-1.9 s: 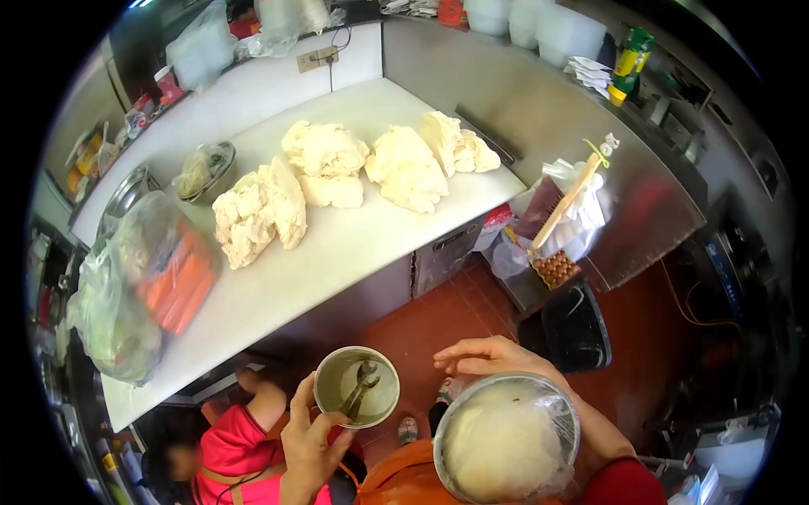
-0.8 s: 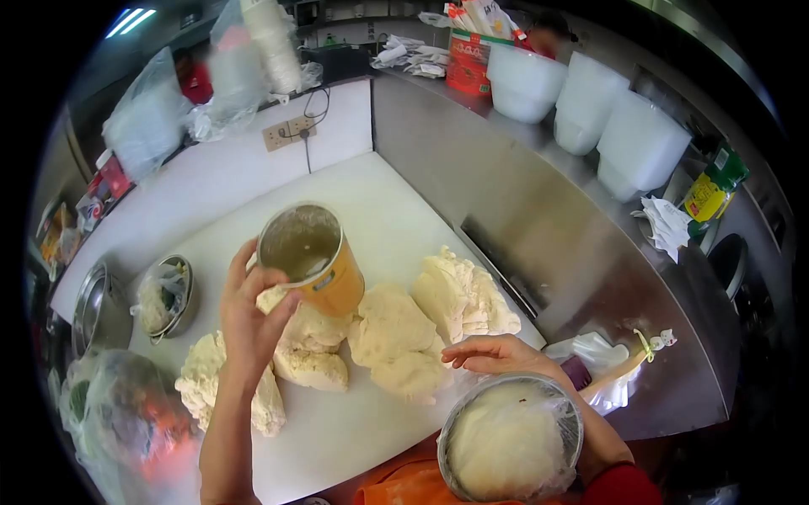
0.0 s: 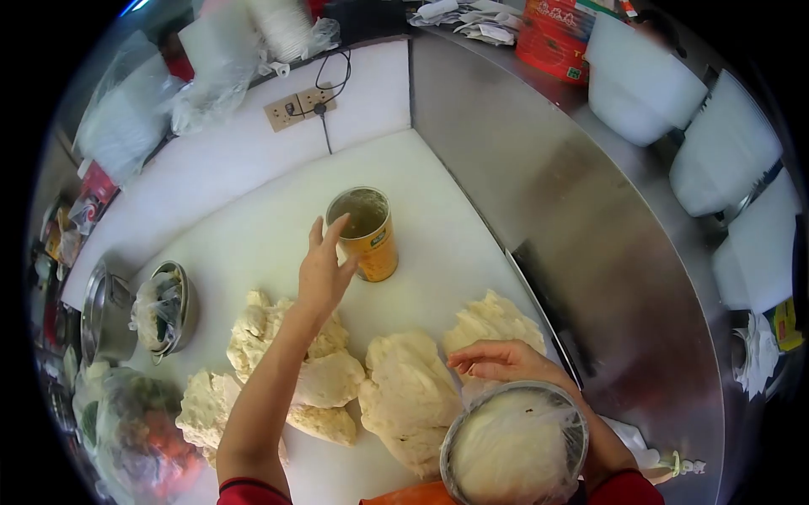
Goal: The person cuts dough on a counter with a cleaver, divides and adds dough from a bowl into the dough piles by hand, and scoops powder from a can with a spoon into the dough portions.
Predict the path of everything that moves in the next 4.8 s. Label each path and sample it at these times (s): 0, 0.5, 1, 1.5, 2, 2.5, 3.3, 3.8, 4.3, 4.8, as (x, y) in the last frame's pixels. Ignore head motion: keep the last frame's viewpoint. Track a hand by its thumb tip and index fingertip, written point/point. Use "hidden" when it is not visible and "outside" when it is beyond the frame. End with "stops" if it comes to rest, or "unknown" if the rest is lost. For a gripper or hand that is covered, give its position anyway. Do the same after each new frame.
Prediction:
steel bowl of white dough: (513, 446) (507, 464) (506, 491) (384, 480) (307, 488) (331, 430) (444, 257) (446, 256) (455, 261) (455, 261)
clear plastic wrap: (521, 436) (513, 452) (512, 478) (387, 471) (308, 480) (333, 420) (447, 251) stops
folded mound of dough: (493, 324) (493, 324) (493, 324) (493, 324) (493, 324) (498, 351) (505, 347) stops
left hand: (354, 255)/(346, 227) outside/(448, 462) outside/(447, 479) outside/(332, 496) outside/(291, 499) (303, 490)/(296, 448) (432, 284)/(431, 276) (408, 270)/(408, 271) (393, 249)/(394, 252) (420, 248)/(428, 254)
right hand: (474, 372)/(452, 362) (455, 406)/(431, 390) (436, 412)/(416, 397) (549, 368)/(545, 353) (471, 372)/(485, 327) (473, 353)/(490, 331) (482, 346)/(502, 335) stops

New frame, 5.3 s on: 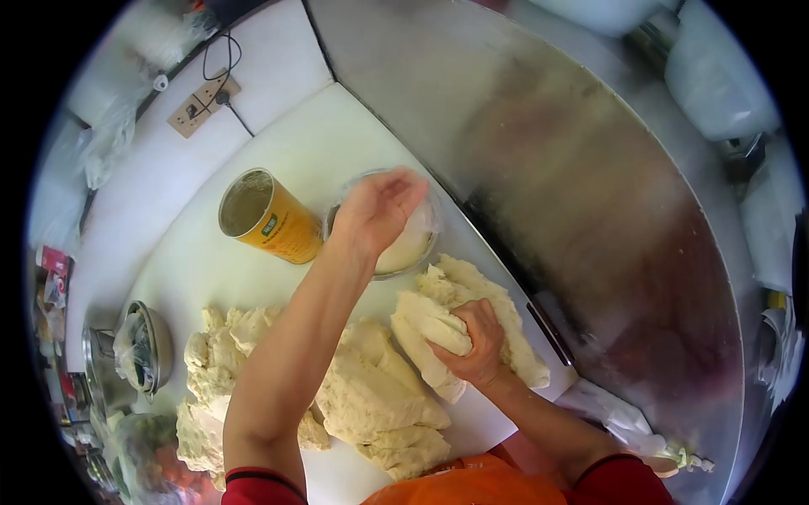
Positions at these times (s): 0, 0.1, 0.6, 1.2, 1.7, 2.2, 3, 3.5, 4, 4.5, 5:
clear plastic wrap: (411, 208) (409, 202) (365, 169) (382, 171) (367, 176) stops
lumpy mound of dough: (227, 353) (227, 353) (227, 353) (227, 353) (227, 353) (227, 353) (227, 353) (227, 353) (255, 392) stops
left hand: (395, 169)/(404, 169) (395, 148)/(405, 149) (393, 222)/(392, 179) (385, 177)/(377, 154) (355, 299)/(348, 269) (363, 450)/(348, 420) (273, 485)/(256, 467) (245, 445)/(203, 418) (257, 409)/(228, 382) (265, 412)/(240, 392) (259, 408)/(234, 391)
right hand: (432, 336)/(451, 320) (431, 338)/(449, 319) (430, 340)/(447, 319) (432, 337)/(449, 317) (431, 336)/(453, 317) (432, 335)/(457, 322) (343, 441)/(319, 402) (349, 415)/(344, 390) (344, 418)/(349, 397) (548, 337)/(547, 301) (541, 332)/(541, 297)

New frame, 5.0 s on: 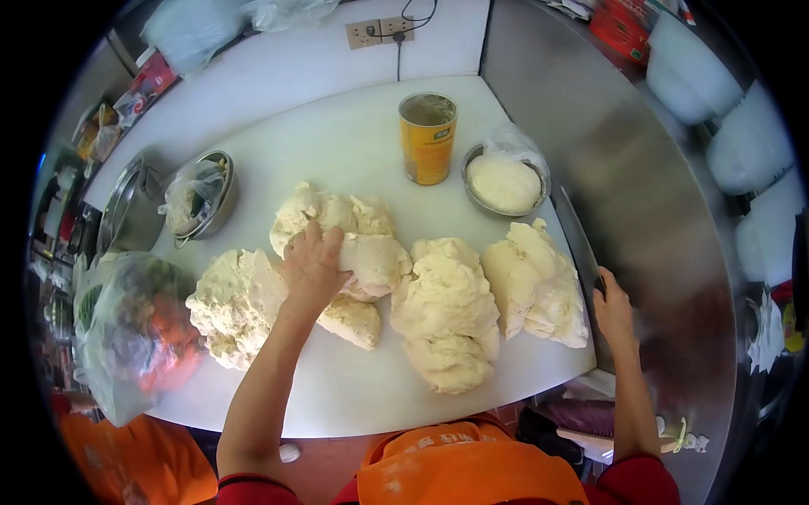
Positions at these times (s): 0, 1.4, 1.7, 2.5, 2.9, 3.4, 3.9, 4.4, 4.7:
cleaver with black handle: (576, 237) (338, 218) (339, 235) (332, 262) (337, 272) (319, 308) (529, 309) (619, 364) (611, 348)
chunk of dough: hidden (320, 238) (318, 251) (299, 305) (290, 320) (289, 344) (356, 351) (553, 310) (548, 305)
lumpy mound of dough: (344, 255) (342, 271) (342, 278) (349, 256) stops
left hand: (342, 271)/(337, 240) (301, 252)/(295, 219) (299, 278)/(293, 252) (293, 328)/(274, 318) (284, 353)/(265, 345) (281, 378)/(264, 373) (335, 365)/(321, 354) (569, 336)/(583, 324) (570, 328)/(583, 314)
right hand: (598, 291)/(602, 267) (341, 290)/(356, 287) (356, 307)/(368, 299) (350, 319)/(359, 303) (368, 344)/(379, 335) (353, 373)/(367, 361) (517, 412)/(530, 397) (587, 434)/(591, 429) (589, 416)/(595, 419)

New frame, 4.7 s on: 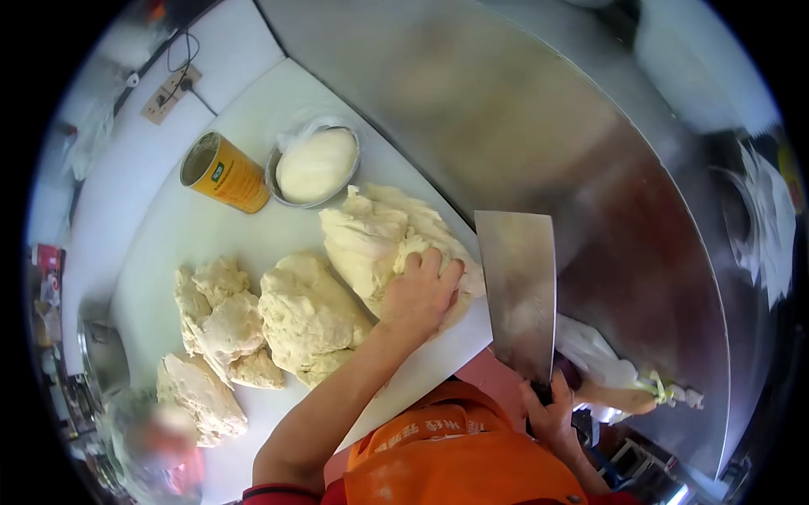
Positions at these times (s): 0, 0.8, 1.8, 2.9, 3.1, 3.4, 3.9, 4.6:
cleaver with black handle: (518, 293) (478, 286) (287, 284) (509, 284) (534, 289) (503, 280) (451, 276) (183, 384)
chunk of dough: (427, 265) (436, 285) stops
small piece of dough: (183, 276) (183, 276) (184, 278) (359, 293) (400, 272) (401, 271) hidden hidden
left hand: (450, 291)/(456, 269) (380, 383)/(363, 346) (183, 285)/(172, 270) (355, 326)/(358, 282) (391, 314)/(400, 284) (393, 302)/(399, 282) (360, 364)/(355, 325) (189, 411)/(157, 396)
right hand: (520, 387)/(531, 387) (491, 399)/(497, 392) (316, 389)/(314, 373) (483, 408)/(492, 408) (505, 405)/(514, 404) (501, 394)/(509, 388) (474, 398)/(475, 381) (226, 425)/(232, 423)

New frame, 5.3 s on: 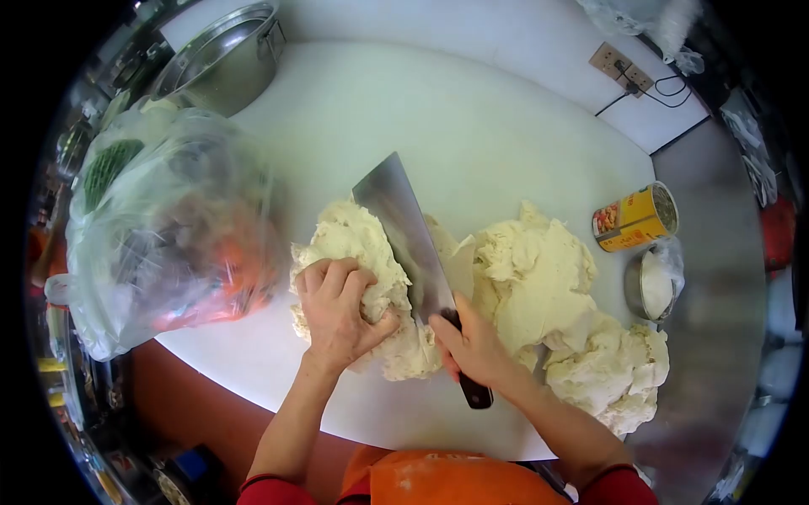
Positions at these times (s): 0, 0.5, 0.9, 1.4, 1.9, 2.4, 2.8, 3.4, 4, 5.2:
cleaver with black handle: (404, 236) (389, 291) (378, 312) (611, 327) (630, 343) (604, 305) (615, 311) (597, 317) (562, 284) (644, 375)
lumpy mound of dough: (533, 280) (533, 280) (533, 280) (533, 280) (533, 280) (521, 283) (510, 283) (528, 295) stops
left hand: (383, 308)/(369, 283) (347, 355)/(323, 340) (327, 363)/(308, 346) (319, 363)/(298, 329) (520, 399)/(538, 342) (558, 312)/(563, 283) (505, 298)/(509, 275) (564, 300)/(580, 274) (503, 294)/(526, 271) (549, 328)/(567, 301)
right hand: (436, 325)/(439, 316) (436, 375)/(446, 358) (421, 389)/(428, 376) (598, 424)/(597, 417) (610, 413)/(608, 414) (593, 378)/(593, 380) (601, 389)/(599, 385) (588, 395)/(587, 390) (547, 360)/(553, 359) (624, 448)/(621, 438)

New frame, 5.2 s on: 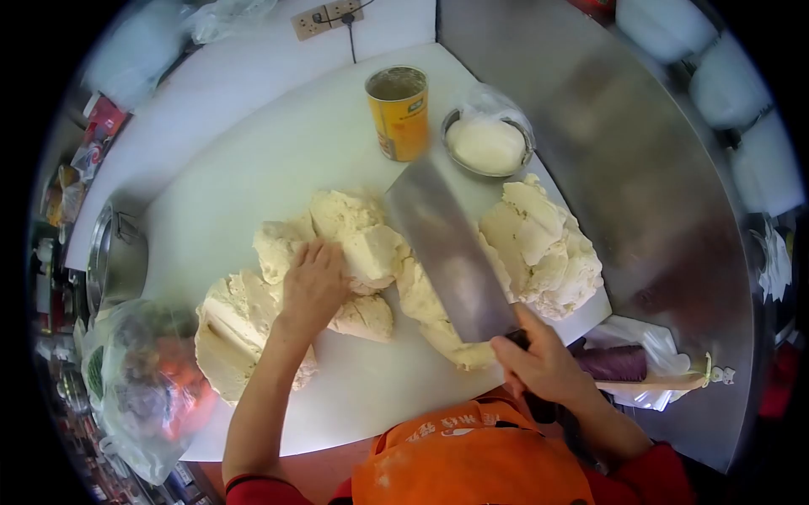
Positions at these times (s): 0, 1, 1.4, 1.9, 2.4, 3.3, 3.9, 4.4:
cleaver with black handle: (449, 250) (518, 284) (480, 252) (488, 296) (484, 293) (605, 217) (577, 231) (565, 228)
oblong mound of dough: (440, 309) (471, 269) (455, 270) (441, 285) (453, 291) (457, 272) stops
left hand: (343, 277)/(338, 246) (469, 293)/(478, 249) (451, 304)/(448, 277) (417, 337)/(412, 317) (405, 332)/(408, 308) (495, 310)/(505, 245) (542, 266)/(552, 239) (533, 273)/(537, 251)
right hand: (492, 344)/(493, 332) (546, 355)/(545, 347) (505, 319)/(511, 302) (525, 357)/(528, 348) (507, 359)/(511, 352) (618, 284)/(615, 289) (601, 290)/(602, 294) (590, 286)/(588, 286)

